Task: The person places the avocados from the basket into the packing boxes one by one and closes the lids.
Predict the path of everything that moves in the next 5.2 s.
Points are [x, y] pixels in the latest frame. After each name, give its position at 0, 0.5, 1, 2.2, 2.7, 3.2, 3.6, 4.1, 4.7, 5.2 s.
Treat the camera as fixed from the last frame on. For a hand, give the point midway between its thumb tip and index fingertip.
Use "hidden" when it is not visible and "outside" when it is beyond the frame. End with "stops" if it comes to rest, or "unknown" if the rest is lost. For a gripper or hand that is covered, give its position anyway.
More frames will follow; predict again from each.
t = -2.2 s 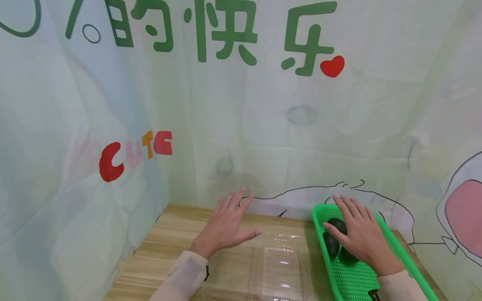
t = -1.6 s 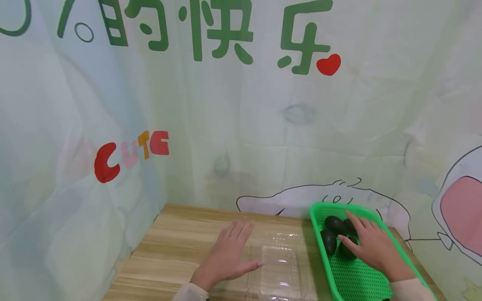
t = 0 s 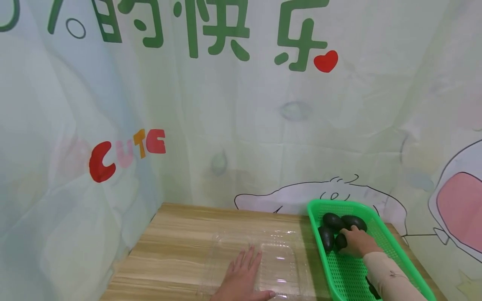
dark avocado: [342, 242] [342, 243] [345, 244] [354, 236] [354, 236] [343, 248] [327, 252] [296, 261] [272, 273] [268, 278]
right hand: [328, 241] [329, 240] [333, 242] [340, 234] [341, 233] [328, 246] [313, 249] [281, 259] [259, 271] [253, 274]

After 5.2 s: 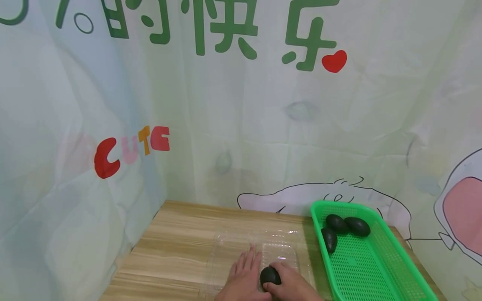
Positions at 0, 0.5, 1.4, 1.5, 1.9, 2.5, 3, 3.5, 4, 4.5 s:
right hand: [255, 274] [257, 269] [277, 258] [282, 254] [314, 234] [330, 223] [337, 218] [336, 223] [344, 223] unknown

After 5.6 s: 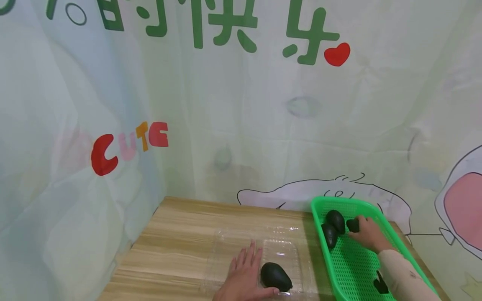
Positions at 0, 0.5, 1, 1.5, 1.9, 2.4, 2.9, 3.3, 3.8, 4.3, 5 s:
dark avocado: [354, 225] [349, 223] [336, 229] [315, 245] [300, 256] [293, 263] stops
right hand: [342, 224] [336, 221] [322, 224] [300, 241] [287, 252] [280, 259] [277, 261] [278, 261] [280, 261] [285, 256] [310, 223]

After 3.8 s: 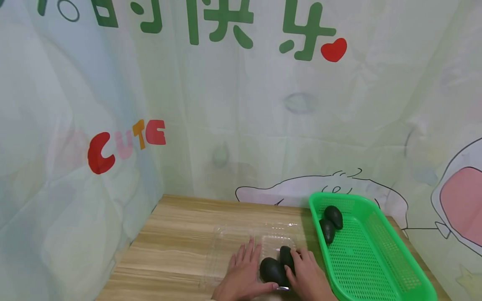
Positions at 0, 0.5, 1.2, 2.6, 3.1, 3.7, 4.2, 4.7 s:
dark avocado: [334, 217] [334, 217] [334, 217] [330, 214] [331, 215] [335, 210] [328, 213] [300, 225]
right hand: [279, 257] [283, 252] [308, 219] [323, 212] [323, 214] [325, 208] [316, 211] [288, 222]

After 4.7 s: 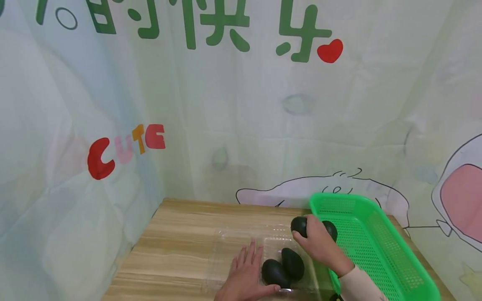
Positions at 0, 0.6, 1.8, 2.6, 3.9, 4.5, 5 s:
dark avocado: [300, 227] [274, 244] [273, 249] stops
right hand: [289, 223] [263, 239] [265, 241] [302, 216] [320, 216] unknown

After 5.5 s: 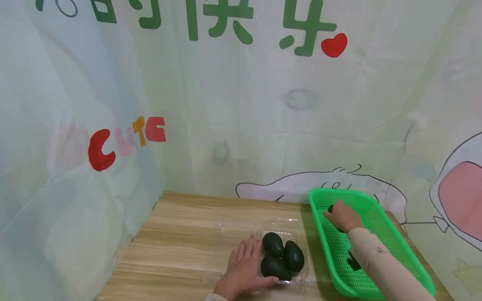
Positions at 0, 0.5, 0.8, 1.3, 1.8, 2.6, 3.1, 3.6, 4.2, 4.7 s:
dark avocado: [335, 215] [326, 207] [311, 215] [290, 242] [290, 240] [290, 236] [288, 233] [288, 233] [283, 233] [284, 234]
right hand: [320, 210] [313, 204] [296, 210] [275, 238] [270, 252] [271, 249] [271, 246] [272, 243] [276, 227] [282, 218]

